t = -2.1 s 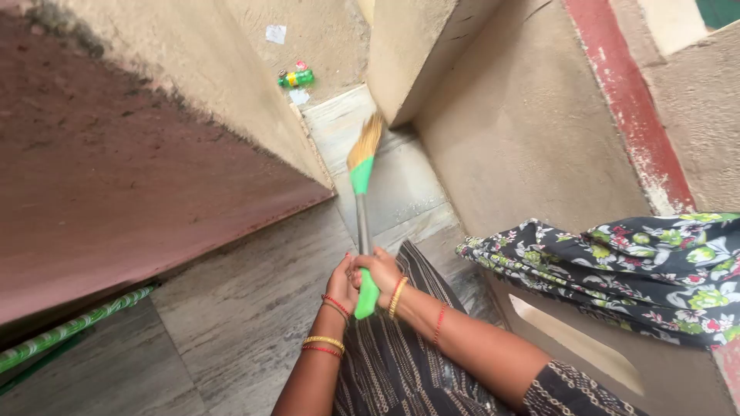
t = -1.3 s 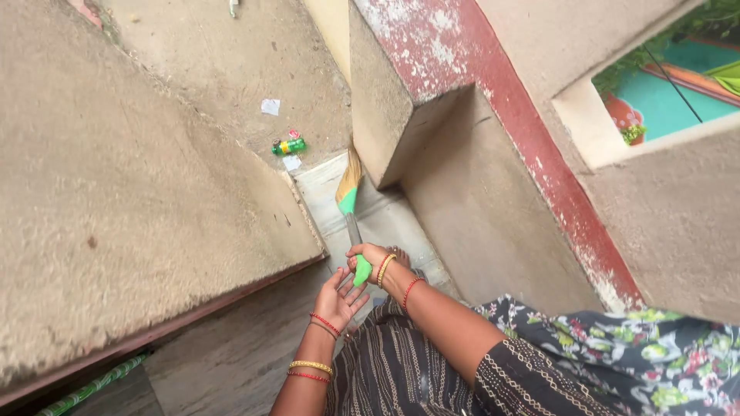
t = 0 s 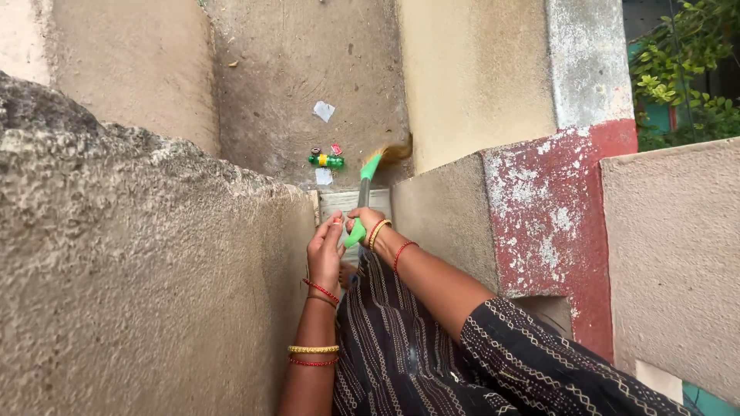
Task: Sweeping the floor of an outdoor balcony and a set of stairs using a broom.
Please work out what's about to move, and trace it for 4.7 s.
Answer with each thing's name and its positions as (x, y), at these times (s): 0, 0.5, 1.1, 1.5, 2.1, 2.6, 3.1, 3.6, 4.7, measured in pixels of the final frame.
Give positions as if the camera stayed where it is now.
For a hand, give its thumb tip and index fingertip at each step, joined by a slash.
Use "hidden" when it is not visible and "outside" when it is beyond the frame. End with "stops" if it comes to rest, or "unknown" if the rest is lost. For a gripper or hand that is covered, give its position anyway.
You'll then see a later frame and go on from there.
grass broom with green and grey handle: (365, 185) (370, 199) (358, 165) (335, 167) (331, 189) (332, 137) (369, 85) (380, 137) (287, 1)
green plastic bottle with yellow label: (326, 161) (326, 161) (326, 161) (326, 161) (292, 146) outside hidden hidden outside
small red wrapper: (336, 149) (336, 149) (336, 149) (329, 133) (312, 95) (284, 31) (298, 44) stops
small black-and-white hair clip: (316, 151) (316, 151) (316, 151) (316, 151) (316, 151) outside hidden hidden outside
left hand: (335, 223)/(339, 213) (329, 215)/(329, 208) (339, 210)/(331, 207) (345, 215)/(345, 211) (353, 221)/(356, 218) (354, 196)/(357, 194) (384, 150)/(376, 154) (388, 162)/(371, 161) (308, 1)/(302, 15)
right hand: (350, 215)/(352, 216) (337, 219)/(339, 209) (345, 222)/(341, 222) (340, 197)/(345, 199) (373, 207)/(379, 202) (376, 170)/(379, 169) (403, 121)/(405, 121) (426, 141)/(429, 141) (350, 16)/(353, 19)

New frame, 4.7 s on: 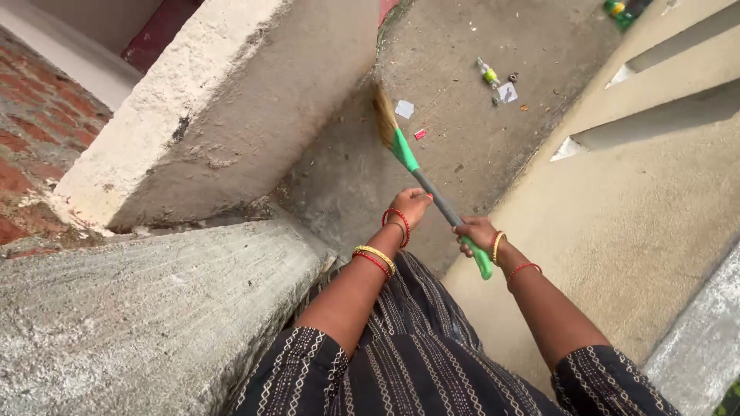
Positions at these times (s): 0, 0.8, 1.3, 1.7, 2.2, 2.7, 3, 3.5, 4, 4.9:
grass broom with green and grey handle: (419, 176) (384, 204) (385, 182) (366, 207) (420, 149) (463, 133) (413, 186) (494, 140) (356, 228) (386, 136)
small clear bottle with yellow-green label: (488, 73) (488, 73) (488, 73) (488, 73) (488, 73) (488, 73) (488, 73) (498, 55) (489, 65) (489, 65)
left hand: (432, 196)/(421, 191) (419, 198)/(402, 206) (404, 187)/(399, 197) (393, 197)/(388, 207) (408, 188)/(405, 193) (433, 189)/(431, 197) (409, 198)/(408, 204) (419, 205)/(417, 208) (389, 212)/(391, 223) (378, 194)/(381, 205)
right hand: (454, 230)/(456, 232) (457, 244)/(450, 230) (420, 236)/(422, 238) (418, 223)/(410, 221) (456, 202)/(456, 199) (461, 187)/(462, 186) (459, 232)/(456, 230) (487, 199)/(489, 196) (423, 262)/(415, 245) (414, 172)/(416, 168)

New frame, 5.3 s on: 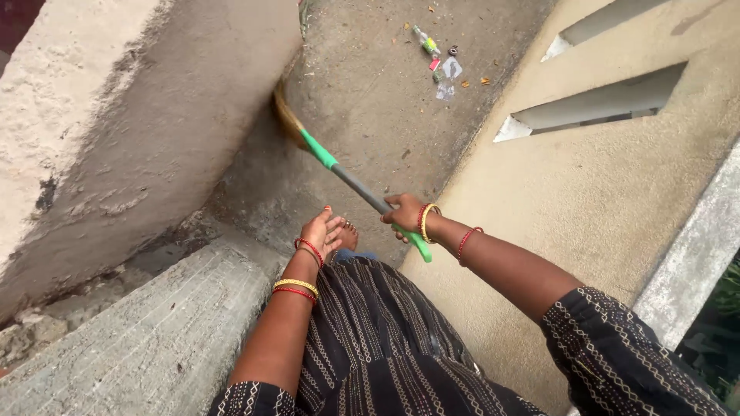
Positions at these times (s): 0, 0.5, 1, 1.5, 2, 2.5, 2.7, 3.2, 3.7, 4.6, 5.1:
grass broom with green and grey handle: (340, 171) (429, 103) (390, 55) (336, 14) outside outside outside outside outside outside outside
small clear bottle with yellow-green label: (427, 43) (427, 43) (450, 17) (500, 24) stops
left hand: (330, 209)/(333, 212) (334, 182)/(340, 184) (321, 87)/(330, 98) (305, 5)/(314, 18) outside outside outside outside outside outside outside
right hand: (382, 220)/(382, 202) (423, 162)/(428, 156) (396, 113)/(403, 107) (371, 70)/(374, 67) (409, 5)/(414, 12) outside outside outside outside outside outside

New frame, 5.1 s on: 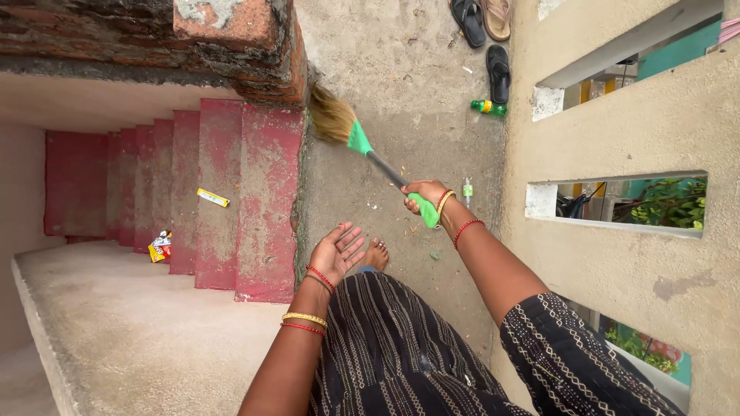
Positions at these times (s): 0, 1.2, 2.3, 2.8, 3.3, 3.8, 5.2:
grass broom with green and grey handle: (372, 157) (378, 111) (468, 233) outside (441, 356) (436, 401) (397, 297)
small black-and-white hair clip: (437, 227) (437, 227) (437, 227) (437, 227) (437, 227) (437, 227) (401, 223)
left hand: (340, 227)/(350, 225) (366, 130)/(373, 138) (427, 265)/(416, 277) (428, 325)/(416, 329) (432, 283)/(422, 284) (438, 244)/(434, 239) (401, 219)/(397, 220)
right hand: (403, 189)/(404, 188) (402, 159)/(406, 156) (408, 270)/(406, 269) outside (382, 380)/(391, 373) (396, 381)/(395, 382) (343, 321)/(348, 330)

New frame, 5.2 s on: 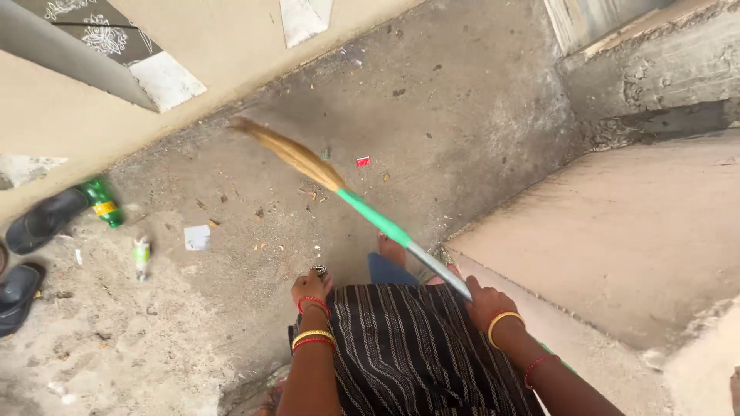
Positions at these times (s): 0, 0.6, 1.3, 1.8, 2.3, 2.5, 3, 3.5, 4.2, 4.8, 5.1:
grass broom with green and grey handle: (405, 240) (345, 313) (359, 260) (369, 268) (517, 156) (441, 202) (642, 49) (452, 161) (430, 85) (521, 52) (572, 21)
green plastic bottle with yellow label: (103, 203) (103, 203) (103, 203) (77, 253) (114, 212) stops
white paper scrap: (197, 238) (197, 238) (197, 238) (110, 272) (137, 204) stops
small red wrapper: (363, 162) (173, 199) (163, 180) stops
small black-and-white hair clip: (319, 272) (304, 298) (300, 317) (277, 294) (341, 250) (391, 209) (467, 139) (462, 131) (437, 63) outside outside
left hand: (314, 270)/(318, 277) (295, 290)/(298, 299) (287, 310)/(294, 315) (262, 288)/(275, 291) (324, 249)/(334, 248) (369, 211)/(376, 211) (443, 142)/(448, 148) (435, 136)/(440, 146) (416, 69)/(419, 78) outside/(530, 2) outside
right hand: (467, 304)/(473, 289) (405, 335)/(401, 327) (383, 308)/(387, 301) (449, 313)/(447, 300) (526, 214)/(541, 207) (502, 248)/(502, 228) (665, 112)/(676, 97) (516, 174)/(497, 155) (472, 112)/(471, 107) (611, 66)/(603, 57) (662, 63)/(652, 52)

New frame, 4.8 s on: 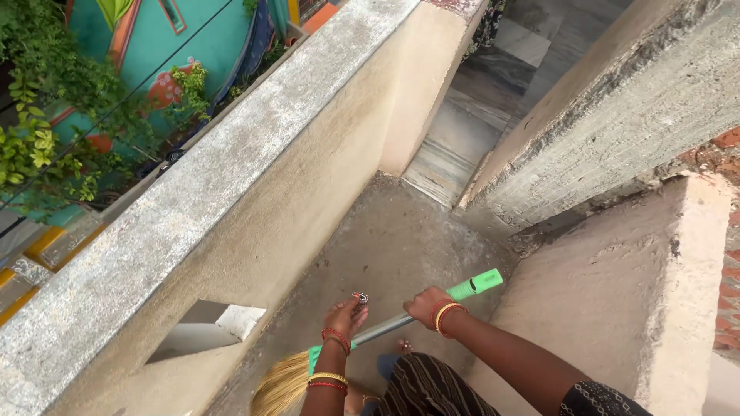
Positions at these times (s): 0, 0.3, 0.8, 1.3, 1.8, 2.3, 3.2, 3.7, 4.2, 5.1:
grass broom with green and grey handle: (364, 337) (390, 291) (442, 145) (440, 128) (406, 185) (359, 271) outside outside outside outside
small black-and-white hair clip: (362, 298) (406, 249) (465, 42) outside outside hidden hidden hidden hidden hidden
left hand: (356, 295)/(357, 299) (411, 253)/(392, 238) (462, 41)/(449, 44) outside (397, 102)/(394, 103) (365, 269)/(379, 273) outside outside outside outside
right hand: (424, 315)/(418, 309) (459, 286)/(451, 279) (464, 129)/(460, 128) (470, 116)/(464, 117) (440, 182)/(433, 171) (378, 273)/(385, 276) (376, 394)/(351, 393) outside outside outside

